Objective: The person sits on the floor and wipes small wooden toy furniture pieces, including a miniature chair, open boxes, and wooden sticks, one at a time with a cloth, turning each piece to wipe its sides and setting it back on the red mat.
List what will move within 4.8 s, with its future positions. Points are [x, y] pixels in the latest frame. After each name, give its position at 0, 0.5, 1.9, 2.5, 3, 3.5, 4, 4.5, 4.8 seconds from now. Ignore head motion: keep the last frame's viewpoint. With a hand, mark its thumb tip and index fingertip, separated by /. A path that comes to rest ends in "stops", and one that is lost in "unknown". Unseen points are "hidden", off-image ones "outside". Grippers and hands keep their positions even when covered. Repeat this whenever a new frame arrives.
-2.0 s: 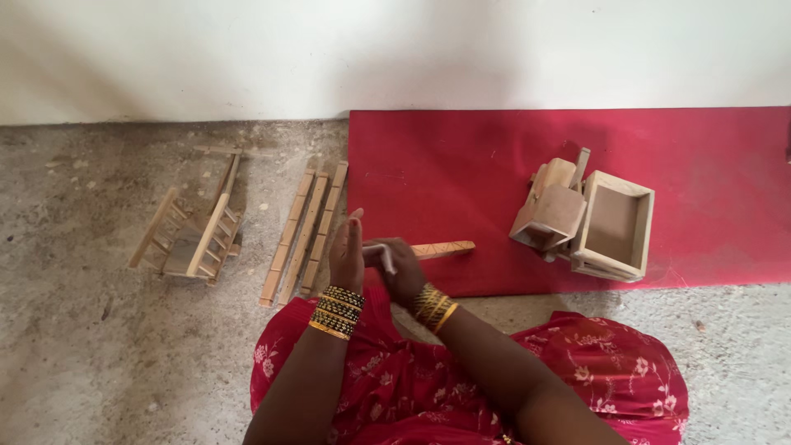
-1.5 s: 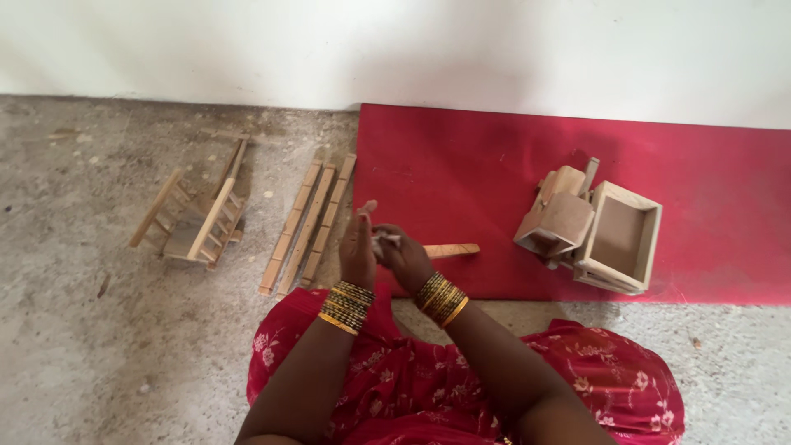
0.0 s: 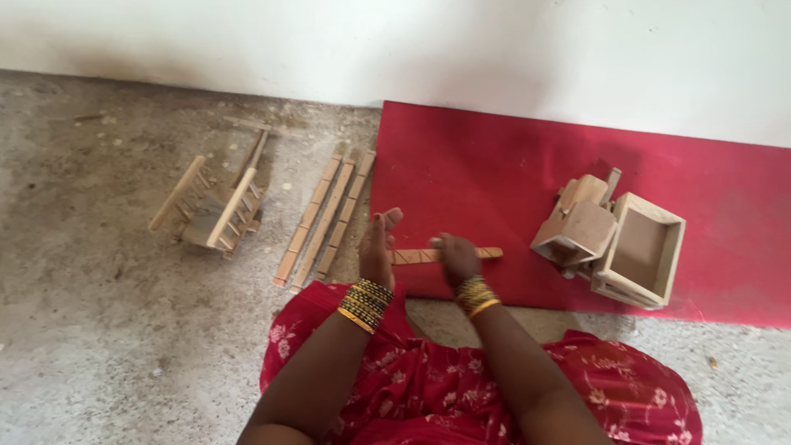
small pale cloth: [436, 242] [424, 245] hidden [423, 245] [461, 268] [438, 261] [436, 255] [433, 248] [436, 255]
notched wooden stick: [439, 256] [440, 264] [438, 267] [437, 269] [422, 267] [432, 272] [434, 269] [428, 262] [427, 263]
left hand: [376, 217]/[395, 210] [364, 210]/[396, 212] [385, 206]/[413, 215] [377, 200]/[400, 205] [357, 205]/[371, 206] [388, 204]/[407, 208] [399, 205]/[418, 211] [392, 195]/[412, 197] [391, 198]/[406, 198]
right hand: [434, 234]/[434, 241] [431, 237]/[427, 239] [417, 233]/[407, 253] [419, 246]/[429, 233] [468, 251]/[459, 260] [430, 258]/[443, 243] [416, 240]/[418, 243] [446, 234]/[427, 254] [424, 255]/[436, 245]

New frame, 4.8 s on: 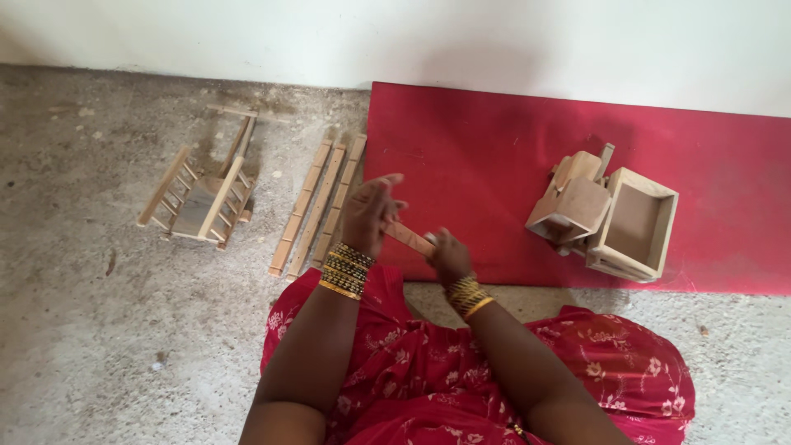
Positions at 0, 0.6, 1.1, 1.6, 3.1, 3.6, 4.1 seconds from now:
small pale cloth: [431, 239] [549, 255] [511, 255] [542, 241] [519, 183] [558, 153] [470, 243]
notched wooden stick: [423, 246] [554, 161] [529, 198] [544, 199] [547, 230] stops
notched wooden stick: [340, 198] [340, 198] [340, 198] [340, 198] [503, 214] [506, 230] [496, 203]
left hand: [384, 182]/[399, 182] [329, 179]/[342, 178] [318, 171]/[318, 173] [325, 198]/[298, 192] [462, 293]/[451, 273] [458, 306]/[452, 291] [460, 309]/[456, 286]
right hand: [419, 238]/[431, 228] [540, 232]/[547, 230] [505, 234]/[520, 220] [530, 229]/[553, 220] [517, 160]/[515, 169] [546, 128]/[544, 141] [477, 219]/[472, 219]

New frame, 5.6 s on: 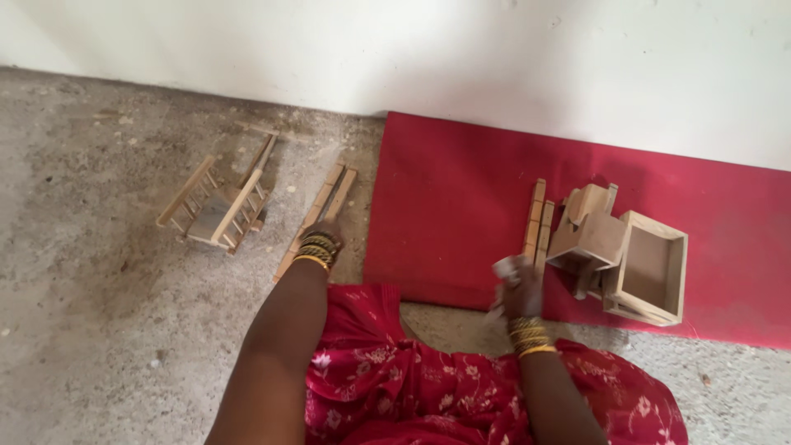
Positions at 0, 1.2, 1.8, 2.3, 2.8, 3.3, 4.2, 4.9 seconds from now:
small pale cloth: [506, 278] [448, 266] [535, 219] [482, 245] [565, 191] [487, 256] [520, 269] [484, 271]
notched wooden stick: [543, 253] [560, 254] stops
notched wooden stick: [330, 216] [432, 210] [507, 243] [496, 220] [505, 254] [504, 220] [520, 239] [543, 260]
left hand: [352, 236]/[330, 222] [400, 232]/[414, 259] [456, 315]/[449, 297] [459, 304]/[457, 295] [465, 321]/[460, 305] [463, 313]/[459, 300] [456, 306]/[437, 272] [333, 256]/[320, 234]
right hand: [509, 266]/[513, 249] [452, 264]/[438, 263] [530, 195]/[524, 198] [495, 249]/[479, 241] [560, 163]/[552, 168] [485, 228]/[483, 228] [500, 256]/[503, 265] [493, 281]/[485, 259]

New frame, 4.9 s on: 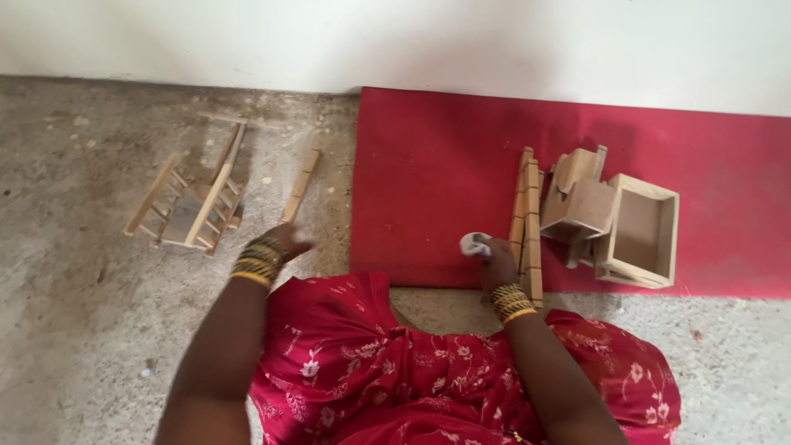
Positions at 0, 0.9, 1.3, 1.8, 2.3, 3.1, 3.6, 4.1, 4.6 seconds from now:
small pale cloth: [476, 245] [485, 246] [476, 238] [384, 223] [398, 233] [453, 259] [412, 235] [411, 246] [395, 233]
notched wooden stick: [290, 210] [344, 189] [405, 237] [415, 242] [390, 225] [411, 251] [397, 247] [395, 246] [406, 248]
left hand: [321, 244]/[306, 221] [279, 201]/[280, 198] [364, 202]/[364, 196] [373, 191]/[377, 171] [386, 196]/[386, 169] [379, 218]/[387, 198] [373, 215]/[380, 205] [373, 210]/[386, 190] [379, 210]/[393, 191]
right hand: [485, 254]/[476, 232] [482, 252]/[485, 227] [478, 236]/[479, 236] [382, 240]/[393, 206] [394, 242]/[401, 203] [478, 227]/[458, 233] [415, 221]/[404, 225] [395, 254]/[403, 235] [377, 242]/[388, 222]

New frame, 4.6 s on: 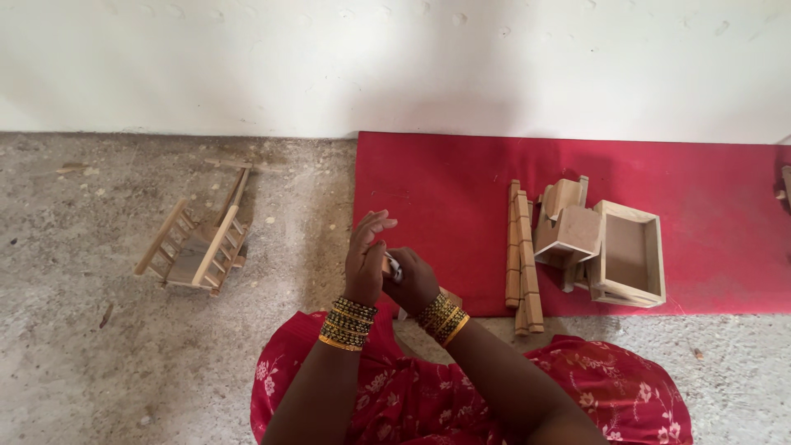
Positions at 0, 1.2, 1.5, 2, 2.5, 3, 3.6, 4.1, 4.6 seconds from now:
small pale cloth: [394, 267] [419, 282] [410, 279] [396, 266] [395, 261] [432, 285] [430, 294] [503, 277] [512, 266]
notched wooden stick: [408, 277] [407, 277] [399, 272] [395, 268] [392, 264] [405, 276] [403, 285] [494, 233] [515, 231]
left hand: [378, 244]/[391, 226] [383, 232]/[396, 224] [377, 232]/[390, 213] [387, 236]/[399, 213] [383, 233]/[396, 209] [370, 225]/[378, 226] [350, 225]/[364, 223] [308, 223]/[310, 217] [246, 240]/[198, 246]
right hand: [377, 276]/[387, 256] [400, 283]/[410, 281] [395, 277]/[403, 272] [401, 250]/[387, 264] [402, 247]/[389, 267] [431, 267]/[416, 278] [435, 275]/[424, 293] [496, 277]/[510, 256] [514, 270]/[517, 252]

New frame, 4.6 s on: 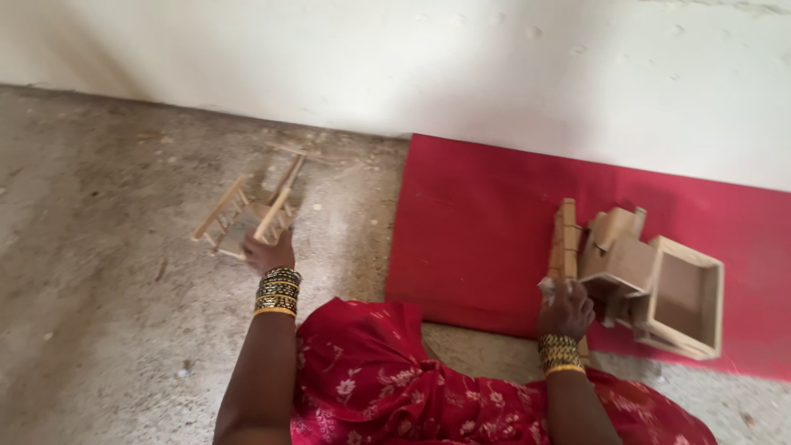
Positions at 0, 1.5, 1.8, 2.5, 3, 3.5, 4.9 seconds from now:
small pale cloth: [548, 289] [522, 307] [521, 307] [518, 307] [524, 309] [532, 306] [462, 285]
notched wooden stick: [557, 253] [545, 273] stops
wooden toy cart with railings: [246, 225] [357, 222] [452, 254] [440, 258] [432, 250] [440, 269] [468, 282]
left hand: [291, 223]/[247, 222] [392, 216]/[393, 228] [453, 264]/[441, 265] [449, 288]/[443, 277] [445, 261]/[437, 262] [418, 232]/[404, 220] [452, 268]/[448, 273]
right hand: [549, 294]/[555, 276] [525, 289]/[528, 283] [524, 287]/[525, 281] [520, 294]/[539, 275] [529, 295]/[537, 288] [540, 293]/[547, 287] [416, 287]/[421, 273]

